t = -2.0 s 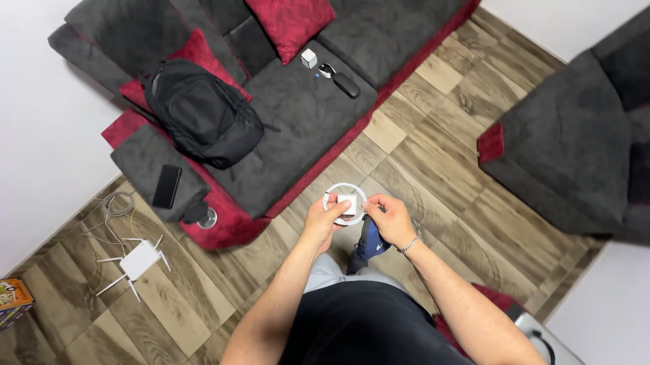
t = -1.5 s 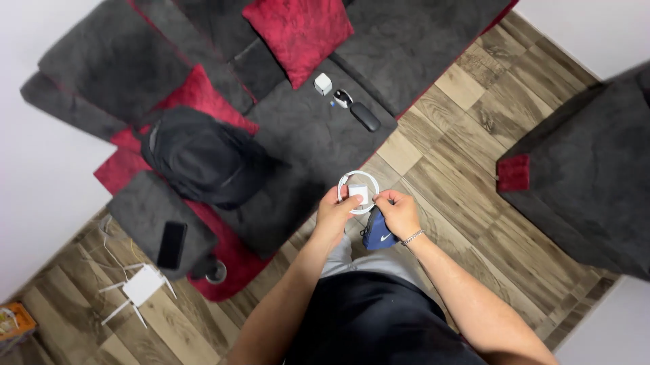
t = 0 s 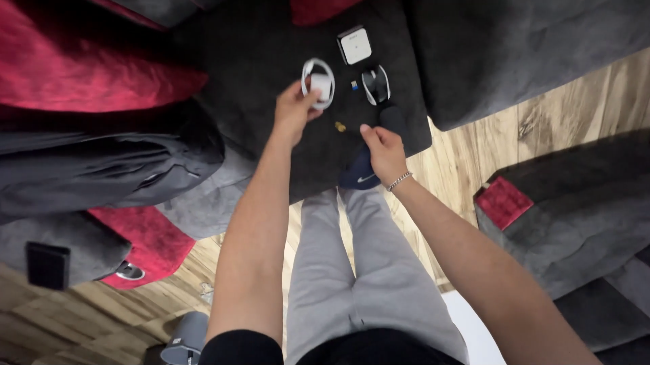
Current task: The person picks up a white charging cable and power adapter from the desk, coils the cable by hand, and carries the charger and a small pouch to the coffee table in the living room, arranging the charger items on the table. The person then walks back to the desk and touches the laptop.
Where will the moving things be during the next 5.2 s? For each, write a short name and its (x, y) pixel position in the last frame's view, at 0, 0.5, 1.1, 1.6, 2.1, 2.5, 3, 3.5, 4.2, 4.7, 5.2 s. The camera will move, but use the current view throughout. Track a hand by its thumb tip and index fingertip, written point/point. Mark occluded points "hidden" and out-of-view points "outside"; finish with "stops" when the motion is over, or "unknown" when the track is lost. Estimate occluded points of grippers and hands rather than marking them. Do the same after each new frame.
white charger with looped cable: (319, 84) (314, 70) stops
navy Nike pouch: (360, 172) (352, 162) (355, 165) (352, 174) (355, 250) (358, 348) outside outside (371, 239) (357, 182) (360, 173)
small round white case: hidden hidden hidden hidden hidden hidden hidden outside (293, 175) (311, 129) (323, 106)
left hand: (319, 90)/(312, 79) (312, 72)/(308, 68) (298, 88)/(293, 84) (344, 167)/(342, 146) (314, 218)/(316, 206) (328, 299)/(325, 283) outside outside (300, 191)/(288, 170) (314, 133)/(304, 120) (321, 111)/(313, 104)
right hand: (364, 128)/(367, 147) (354, 119)/(372, 139) (365, 122)/(360, 136) (371, 123)/(359, 139) (348, 233)/(351, 217) (337, 344)/(331, 325) (348, 364)/(356, 335) outside/(339, 359) (372, 231)/(377, 219) (356, 175)/(362, 166) (359, 165)/(364, 165)

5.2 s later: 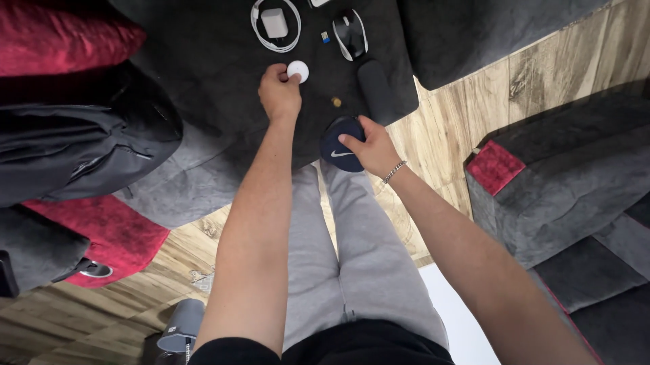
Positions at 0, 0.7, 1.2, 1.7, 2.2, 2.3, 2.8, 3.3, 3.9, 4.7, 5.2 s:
navy Nike pouch: (343, 145) (354, 168) (354, 226) (338, 222) (356, 180) (357, 175) (373, 196) (364, 186) (388, 221) (409, 189) (391, 180)
tightly coiled white cable: hidden hidden hidden hidden hidden hidden hidden hidden hidden (308, 307) (253, 264)
large white power adapter: hidden hidden hidden hidden hidden hidden hidden hidden hidden (341, 322) (280, 281)
left hand: (296, 76)/(286, 68) (345, 156)/(337, 149) (326, 234)/(339, 215) (299, 284)/(258, 208) (316, 249)/(318, 222) (324, 263)/(326, 242) (353, 293)/(360, 266) (327, 252)/(333, 245) (374, 294)/(378, 257) (332, 349)/(330, 291) (275, 302)/(269, 258)
right hand: (341, 136)/(348, 136) (347, 154)/(350, 144) (338, 229)/(333, 199) (364, 262)/(352, 214) (426, 172)/(396, 157) (433, 150)/(399, 144) (498, 199)/(451, 206) (495, 192)/(459, 204) (556, 249)/(489, 253) (496, 193)/(489, 216) (428, 199)/(442, 197)

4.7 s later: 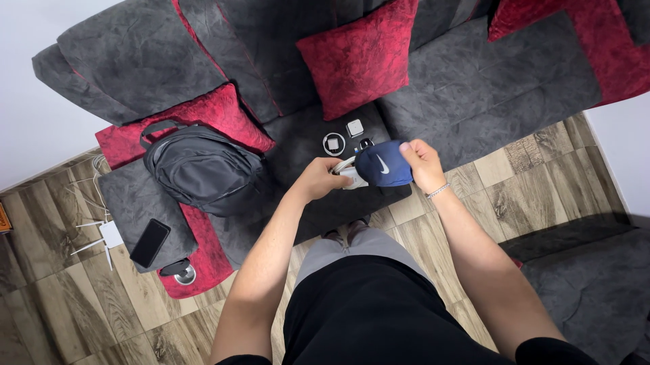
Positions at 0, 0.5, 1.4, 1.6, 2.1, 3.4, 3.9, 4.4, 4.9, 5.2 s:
navy Nike pouch: (384, 164) (379, 168) (346, 195) (353, 196) (353, 193) (350, 187) stops
tightly coiled white cable: (343, 165) (324, 168) (305, 179) (312, 179) (327, 182) (346, 189) (350, 185) (353, 183) (352, 180) (349, 185)
large white power adapter: (353, 178) (331, 180) (313, 190) (319, 190) (333, 191) (364, 191) (365, 191) (368, 190) (352, 187) (353, 185)
left hand: (350, 183)/(350, 170) (329, 184)/(328, 174) (310, 193)/(307, 189) (317, 193)/(314, 189) (333, 193)/(328, 191) (346, 192)/(346, 193) stops
right hand: (404, 145)/(406, 156) (389, 162)/(393, 159) (357, 189)/(363, 190) (365, 193)/(366, 193) (363, 194)/(372, 202) (353, 192)/(358, 190) (355, 186)/(361, 190) (365, 183)/(367, 188) (351, 186)/(354, 183) (352, 183)/(358, 182)

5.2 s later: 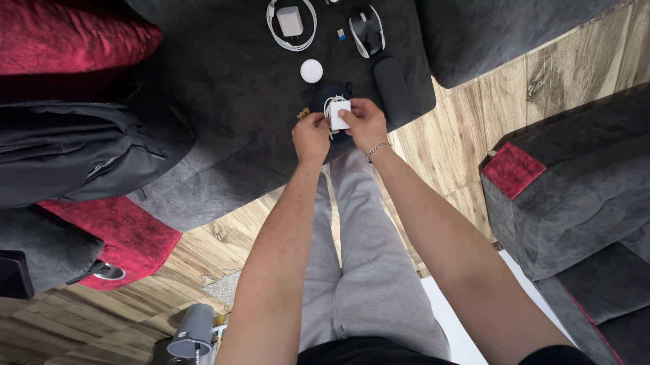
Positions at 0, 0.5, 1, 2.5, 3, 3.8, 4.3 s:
tightly coiled white cable: (332, 109) (335, 113) (332, 110) (337, 143) (337, 143) hidden hidden
large white power adapter: (340, 115) (348, 110) (340, 115) (346, 144) (346, 144) hidden hidden
left hand: (327, 118)/(323, 115) (335, 128)/(331, 126) (330, 121)/(325, 119) (293, 269)/(299, 259) (338, 344)/(340, 339) outside outside
right hand: (337, 111)/(348, 102) (344, 110)/(355, 101) (345, 118)/(350, 109) (484, 231)/(477, 224) (577, 272)/(565, 258) outside outside

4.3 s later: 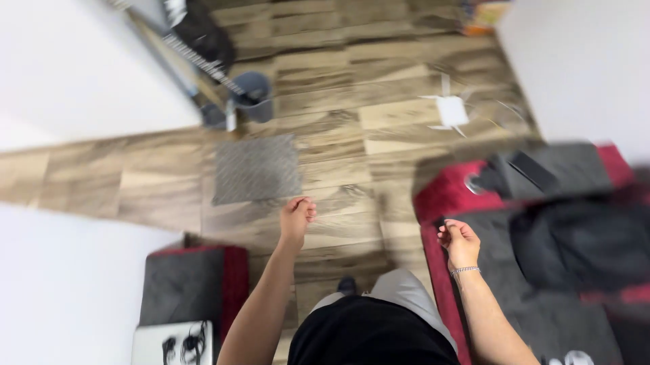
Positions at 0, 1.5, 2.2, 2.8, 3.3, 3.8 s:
left hand: (309, 201)/(312, 202) (51, 155)/(57, 154) outside outside outside outside
right hand: (449, 225)/(446, 222) (114, 77)/(115, 81) outside outside outside outside

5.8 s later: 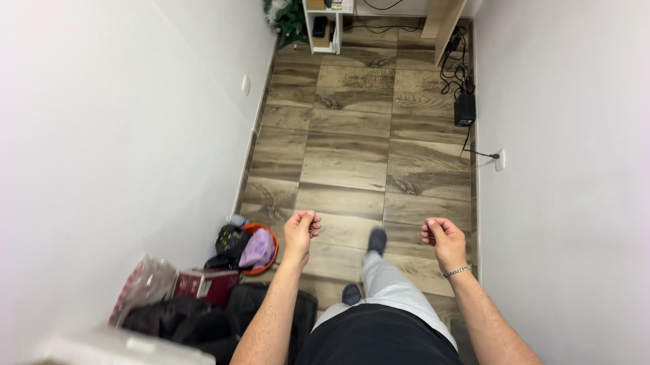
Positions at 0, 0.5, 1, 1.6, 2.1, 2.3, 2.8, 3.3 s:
left hand: (312, 214)/(315, 214) (319, 113)/(321, 113) (321, 28)/(323, 28) outside outside outside outside outside
right hand: (430, 223)/(426, 221) (417, 107)/(413, 109) (404, 33)/(400, 34) outside outside outside outside outside

